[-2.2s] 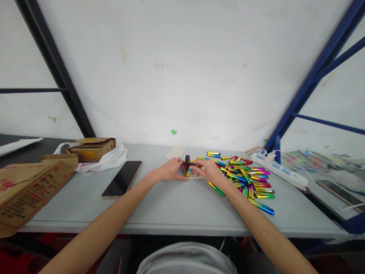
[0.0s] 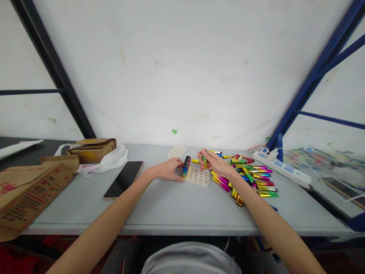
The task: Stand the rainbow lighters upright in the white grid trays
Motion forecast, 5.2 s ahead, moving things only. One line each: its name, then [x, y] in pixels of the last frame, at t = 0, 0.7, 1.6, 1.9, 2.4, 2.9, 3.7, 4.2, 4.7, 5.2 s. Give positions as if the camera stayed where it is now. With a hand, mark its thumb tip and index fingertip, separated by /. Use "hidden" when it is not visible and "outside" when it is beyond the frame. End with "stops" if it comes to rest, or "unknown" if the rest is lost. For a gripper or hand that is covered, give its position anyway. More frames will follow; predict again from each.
green rainbow lighter: [205, 161] [211, 159] [202, 164] [198, 162] [196, 163] stops
gold rainbow lighter: hidden hidden hidden hidden hidden hidden [202, 162] [211, 153] [206, 157] [206, 158]
right hand: [202, 152]/[198, 158] [199, 157]/[205, 166] [193, 159]/[200, 166] [192, 160]/[199, 167] [191, 163]/[197, 167] [192, 164]/[196, 166] [200, 165]/[198, 162] [204, 150]/[206, 154] [202, 149]/[201, 157] [203, 151]/[207, 163]

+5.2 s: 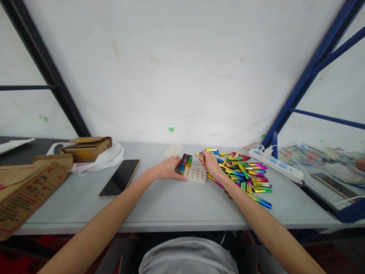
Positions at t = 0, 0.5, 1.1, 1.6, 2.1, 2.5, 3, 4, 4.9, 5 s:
gold rainbow lighter: [202, 156] [202, 157] [193, 166] [190, 163] stops
blue rainbow lighter: hidden hidden hidden hidden hidden [217, 155] [205, 154] [204, 156] [196, 164] [194, 165]
right hand: [199, 149]/[204, 161] [199, 149]/[202, 161] [190, 160]/[193, 161] [188, 163]/[192, 163] [204, 153]/[204, 154] [213, 155]/[212, 155] [198, 154]/[202, 156] [196, 153]/[204, 162] [190, 160]/[196, 167] [190, 159]/[197, 167]

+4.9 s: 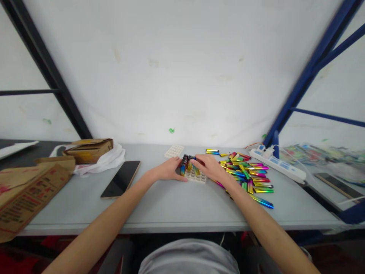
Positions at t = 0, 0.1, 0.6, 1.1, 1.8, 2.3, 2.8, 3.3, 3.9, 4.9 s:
gold rainbow lighter: hidden hidden hidden hidden [215, 155] [216, 152] [207, 154] [206, 156] [204, 158] [190, 166]
right hand: [190, 160]/[197, 167] [190, 160]/[197, 167] [189, 165]/[193, 168] [206, 152]/[205, 155] [212, 157]/[212, 154] [209, 151]/[206, 151] [204, 146]/[202, 156] [201, 150]/[209, 160] [197, 156]/[205, 164] [189, 167]/[190, 164]

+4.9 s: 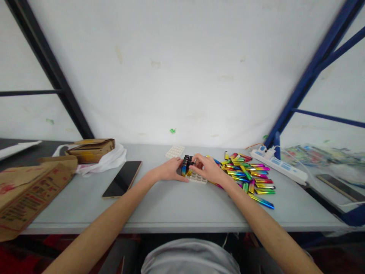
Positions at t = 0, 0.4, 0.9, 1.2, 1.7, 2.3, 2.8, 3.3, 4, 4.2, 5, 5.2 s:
blue rainbow lighter: hidden hidden hidden [218, 158] [213, 153] [206, 156] [206, 156] [205, 158] [196, 163] [191, 169] [189, 170] [189, 172]
right hand: [190, 167]/[191, 165] [189, 169]/[189, 167] [201, 155]/[200, 153] [216, 161]/[216, 160] [212, 150]/[214, 147] [203, 150]/[201, 150] [199, 155]/[206, 162] [198, 156]/[204, 163] [193, 159]/[199, 165] [191, 167]/[192, 164] [187, 173]/[187, 167] [191, 163]/[191, 157]

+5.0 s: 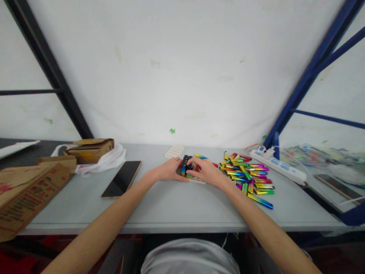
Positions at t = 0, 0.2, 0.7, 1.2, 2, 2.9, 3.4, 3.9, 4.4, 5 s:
blue and yellow rainbow lighter: [200, 156] [201, 156] [202, 157] [204, 158] [205, 155] [204, 158] [203, 155] [197, 161] stops
right hand: [187, 173]/[186, 167] [191, 163]/[191, 157] [203, 159]/[203, 159] [204, 161]/[204, 159] [203, 148]/[201, 151] [197, 157]/[205, 164] [196, 154]/[196, 158] [195, 160]/[199, 165] [199, 162]/[198, 161] [213, 161]/[214, 160]

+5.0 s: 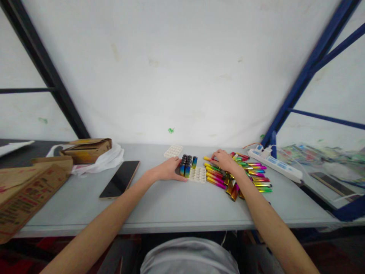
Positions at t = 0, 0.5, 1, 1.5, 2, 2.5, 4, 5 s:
red rainbow lighter: [215, 158] [210, 149] [208, 151] [205, 155] [206, 155] [200, 157] [194, 165] [194, 165]
right hand: [212, 160]/[212, 160] [210, 144]/[209, 150] [203, 147]/[204, 154] [200, 154]/[204, 161] [201, 153]/[206, 160] [194, 156]/[195, 158] [211, 163]/[211, 161] [203, 148]/[203, 152]

